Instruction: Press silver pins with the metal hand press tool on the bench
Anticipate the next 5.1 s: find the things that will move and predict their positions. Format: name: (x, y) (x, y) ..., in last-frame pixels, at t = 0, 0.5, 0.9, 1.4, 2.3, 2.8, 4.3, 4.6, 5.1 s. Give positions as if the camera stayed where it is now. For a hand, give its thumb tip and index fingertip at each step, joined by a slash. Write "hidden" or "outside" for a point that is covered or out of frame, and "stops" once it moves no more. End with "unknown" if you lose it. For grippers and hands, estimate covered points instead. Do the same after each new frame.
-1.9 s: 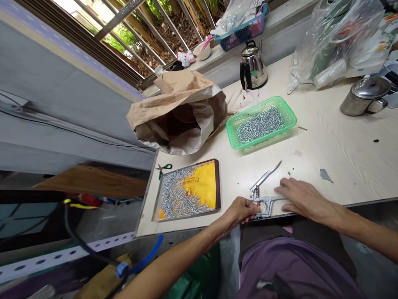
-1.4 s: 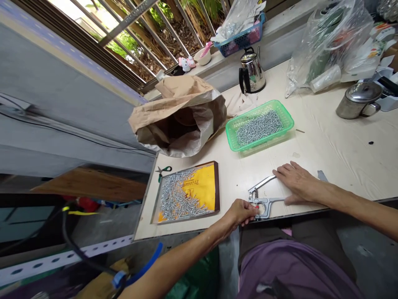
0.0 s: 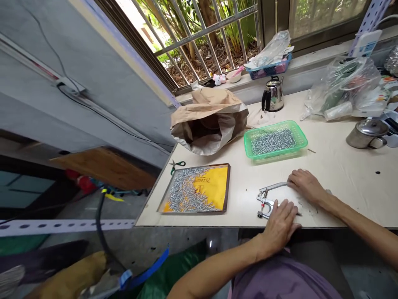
metal hand press tool: (267, 200) (269, 195) (263, 203) (268, 203) (270, 205) (269, 205) (266, 200) (265, 198) (269, 191)
silver pin: hidden hidden hidden (256, 202) (261, 210) hidden hidden hidden hidden
left hand: (299, 225)/(298, 208) (247, 211)/(248, 212) (202, 191)/(202, 196) (257, 201)/(257, 206) (263, 211)/(257, 216) unknown
right hand: (289, 180)/(289, 181) (258, 200)/(260, 207) (266, 153)/(262, 150) (287, 205)/(287, 212) (288, 211)/(282, 207) (288, 213)/(278, 185) (289, 190)/(287, 184) (274, 185)/(272, 188) (247, 188)/(243, 194)

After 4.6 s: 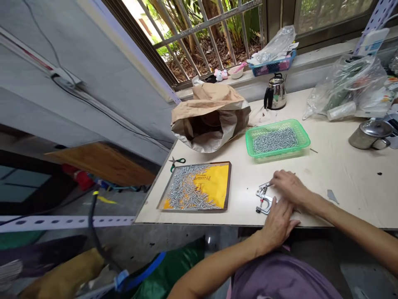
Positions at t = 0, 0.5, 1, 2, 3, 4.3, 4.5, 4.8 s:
metal hand press tool: (266, 197) (270, 190) (266, 199) (268, 200) (268, 201) (267, 207) (271, 205) (279, 202)
silver pin: hidden hidden hidden hidden (259, 206) (259, 217) hidden hidden
left hand: (297, 220)/(296, 203) (293, 218)/(299, 204) (196, 188)/(199, 193) (253, 203)/(256, 204) (263, 206)/(257, 209) (264, 215)/(257, 221) (271, 213)/(269, 203) (281, 211)/(282, 188)
right hand: (275, 183)/(273, 186) (248, 187)/(244, 193) (278, 178)/(273, 175) (285, 203)/(283, 208) (292, 212)/(279, 211) (283, 210)/(280, 194) (283, 210)/(281, 196) (290, 214)/(284, 193)

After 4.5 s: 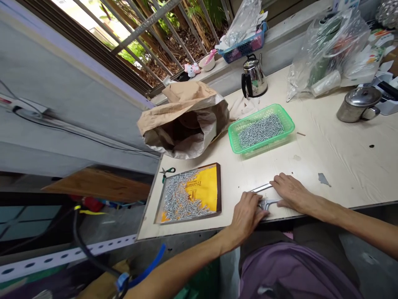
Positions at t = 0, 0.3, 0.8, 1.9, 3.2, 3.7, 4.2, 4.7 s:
metal hand press tool: (265, 200) (272, 195) (273, 192) (254, 198) (258, 199) (259, 198) (260, 199) (260, 203)
silver pin: hidden hidden hidden hidden (203, 197) (251, 203) (252, 206) (252, 212)
left hand: (266, 208)/(263, 198) (276, 204)/(274, 180) (277, 194)/(274, 190) (227, 211)/(231, 208) (202, 198)/(203, 198) (254, 201)/(251, 204) (256, 206)/(251, 210) (259, 212)/(252, 217)
right hand: (278, 202)/(274, 189) (285, 205)/(276, 185) (282, 191)/(282, 191) (240, 195)/(244, 199) (273, 202)/(271, 200) (277, 198)/(272, 202) (279, 200)/(273, 203) (278, 206)/(265, 179)

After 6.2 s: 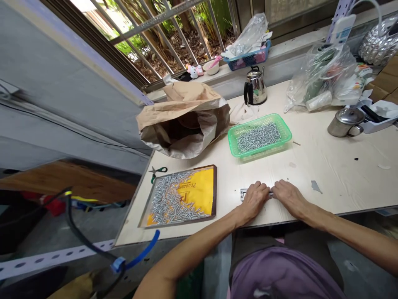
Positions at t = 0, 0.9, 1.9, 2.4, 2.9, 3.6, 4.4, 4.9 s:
metal hand press tool: (267, 194) (253, 192) (242, 203) (241, 201) (252, 198) (254, 202) (260, 200) (266, 194)
silver pin: hidden hidden (189, 193) (229, 201) (245, 205) (246, 211) hidden hidden
left hand: (271, 195)/(268, 194) (246, 215)/(249, 204) (190, 193)/(191, 195) (231, 200)/(229, 201) (249, 203)/(244, 208) (251, 212)/(244, 215) (262, 209)/(259, 196) (268, 197)/(268, 197)
right hand: (278, 189)/(273, 193) (239, 197)/(241, 204) (231, 191)/(230, 191) (245, 194)/(244, 196) (275, 201)/(272, 206) (272, 204)/(264, 185) (275, 204)/(270, 192) (274, 193)/(275, 198)

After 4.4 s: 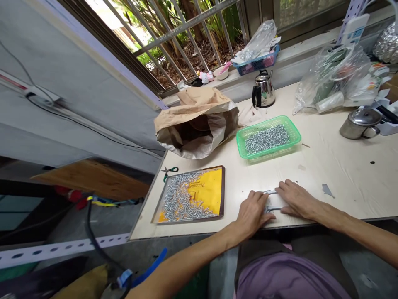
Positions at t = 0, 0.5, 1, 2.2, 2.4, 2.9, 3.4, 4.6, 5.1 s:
metal hand press tool: (269, 202) (274, 196) (259, 202) (248, 206) (248, 206) (248, 206) (252, 205) (265, 202) (266, 207)
silver pin: hidden hidden hidden hidden (212, 193) (196, 197) (241, 204) (255, 211) (255, 215)
left hand: (270, 212)/(267, 199) (276, 200)/(276, 200) (288, 216)/(289, 201) (201, 199)/(203, 200) (211, 193)/(211, 194) (198, 194)/(196, 196) (242, 205)/(239, 205) (261, 214)/(253, 216) (262, 218)/(253, 220)
right hand: (284, 208)/(278, 195) (283, 196)/(283, 201) (282, 179)/(281, 178) (262, 173)/(260, 173) (230, 187)/(230, 190) (198, 191)/(197, 195) (262, 197)/(261, 201) (289, 207)/(281, 210) (283, 211)/(271, 182)

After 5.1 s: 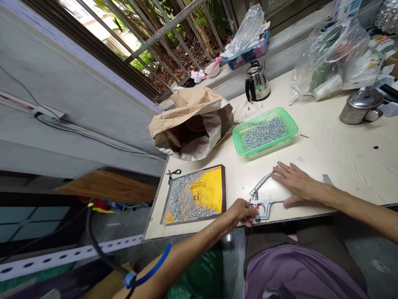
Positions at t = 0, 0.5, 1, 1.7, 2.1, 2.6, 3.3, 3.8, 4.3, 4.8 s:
metal hand press tool: (264, 202) (265, 202) (269, 198) (274, 189) (258, 194) (256, 195) (257, 196) (261, 195) (262, 196) (264, 204)
silver pin: hidden hidden hidden hidden hidden hidden (227, 190) (249, 199) (256, 201) (257, 210)
left hand: (263, 212)/(254, 215) (266, 213)/(254, 216) (270, 206)/(267, 194) (279, 190)/(277, 186) (293, 207)/(290, 191) (217, 202)/(222, 201) (224, 192)/(227, 193) (247, 199)/(250, 202) (257, 200)/(256, 205) (262, 210)/(256, 215)
right hand: (285, 205)/(270, 176) (287, 202)/(270, 177) (286, 198)/(278, 187) (282, 189)/(281, 185) (280, 166)/(280, 168) (252, 192)/(254, 201) (275, 191)/(274, 194) (284, 198)/(275, 199) (285, 198)/(277, 202) (281, 205)/(274, 194)

